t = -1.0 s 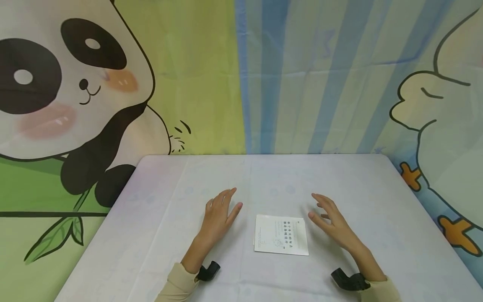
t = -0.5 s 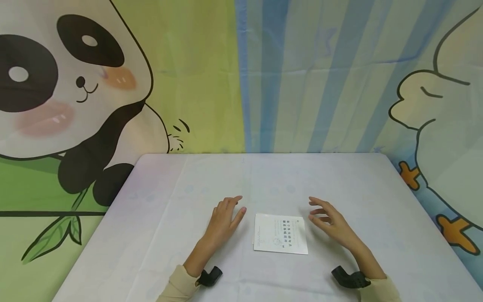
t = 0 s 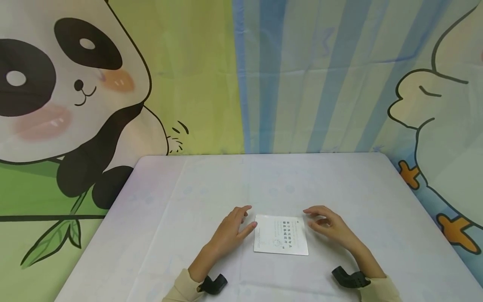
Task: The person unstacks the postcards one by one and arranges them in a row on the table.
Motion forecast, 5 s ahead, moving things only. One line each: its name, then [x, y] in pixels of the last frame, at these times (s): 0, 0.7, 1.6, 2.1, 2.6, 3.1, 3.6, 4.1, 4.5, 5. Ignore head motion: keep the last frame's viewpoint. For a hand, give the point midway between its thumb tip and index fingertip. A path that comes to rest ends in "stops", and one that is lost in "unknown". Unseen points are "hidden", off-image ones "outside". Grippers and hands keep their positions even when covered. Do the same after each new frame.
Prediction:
white postcard with small dark text: [280, 235] [280, 235] [280, 235] [280, 235] [280, 233] [280, 231] [280, 230] [280, 226] [278, 222] [272, 213]
left hand: [252, 216] [257, 238] [256, 237] [256, 237] [257, 234] [257, 233] [257, 231] [256, 227] [253, 223] [249, 218]
right hand: [305, 219] [302, 228] [302, 229] [302, 228] [304, 225] [307, 218] [303, 222] [306, 219] [304, 217] [296, 215]

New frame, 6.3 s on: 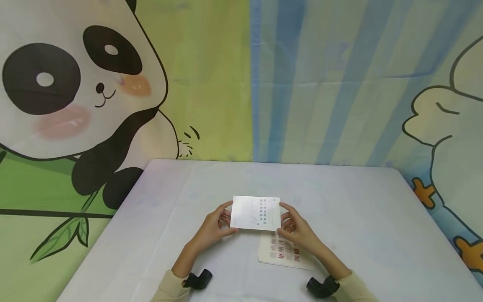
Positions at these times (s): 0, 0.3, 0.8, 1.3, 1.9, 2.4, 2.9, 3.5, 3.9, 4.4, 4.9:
white postcard with small dark text: [256, 213] [249, 211] [241, 209] [232, 207] [222, 202] [213, 201] [207, 201] stops
left hand: [233, 217] [227, 215] [219, 214] [211, 213] [202, 209] [192, 209] [186, 209] [184, 211] [184, 212] [184, 212] [182, 208]
right hand: [276, 219] [271, 216] [262, 214] [254, 211] [243, 207] [232, 208] [225, 207] [224, 214] stops

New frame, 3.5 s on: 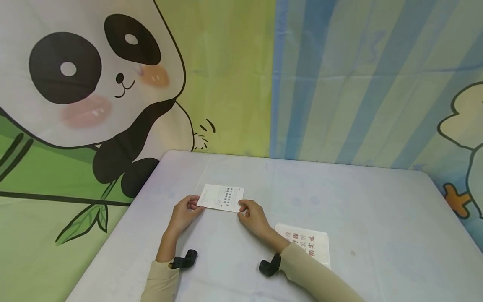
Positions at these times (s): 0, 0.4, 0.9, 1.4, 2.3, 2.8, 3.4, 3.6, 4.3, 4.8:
left hand: [198, 204] [198, 205] [198, 205] [196, 200] [202, 202] [209, 202] [220, 205] [223, 206] [235, 210] [247, 218]
right hand: [237, 210] [236, 212] [237, 214] [237, 214] [244, 213] [250, 214] [261, 213] [265, 213] [276, 216] [290, 219]

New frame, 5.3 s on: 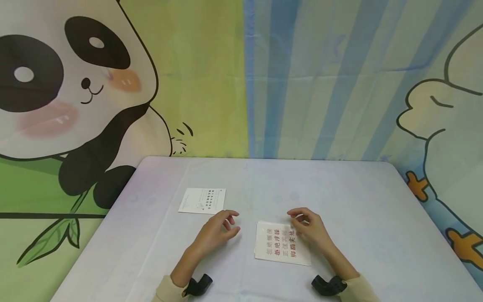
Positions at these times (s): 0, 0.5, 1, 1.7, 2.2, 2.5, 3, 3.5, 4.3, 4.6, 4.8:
cream postcard with red text: [282, 242] [282, 242] [282, 242] [282, 242] [282, 241] [281, 241] [282, 238] [281, 239] [282, 236] [280, 231] [278, 227]
left hand: [237, 223] [245, 229] [253, 242] [256, 246] [256, 245] [257, 242] [257, 241] [257, 240] [257, 237] [254, 233] [252, 231]
right hand: [288, 218] [299, 223] [303, 232] [302, 238] [301, 238] [303, 238] [303, 237] [303, 237] [306, 230] [306, 223] [303, 222]

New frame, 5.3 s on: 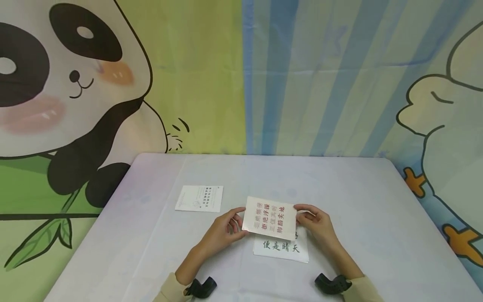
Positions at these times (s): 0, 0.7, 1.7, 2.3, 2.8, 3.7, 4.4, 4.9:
cream postcard with red text: [269, 218] [259, 206] [247, 200] stops
left hand: [245, 223] [234, 215] [225, 210] [223, 211] [222, 211] [221, 210] [222, 211] [234, 217]
right hand: [295, 212] [284, 203] [267, 205] [264, 207] stops

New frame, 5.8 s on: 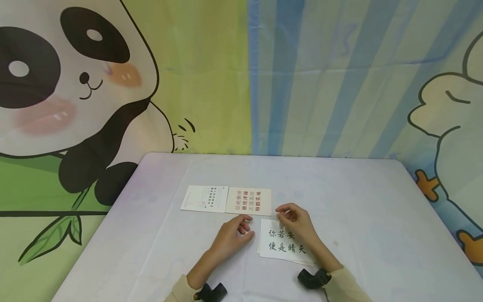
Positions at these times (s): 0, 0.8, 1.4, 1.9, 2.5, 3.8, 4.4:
left hand: [251, 228] [260, 238] [261, 244] [261, 244] [263, 243] [263, 241] [263, 239]
right hand: [276, 215] [284, 219] [291, 223] [305, 228] [316, 235] [316, 231] [315, 230]

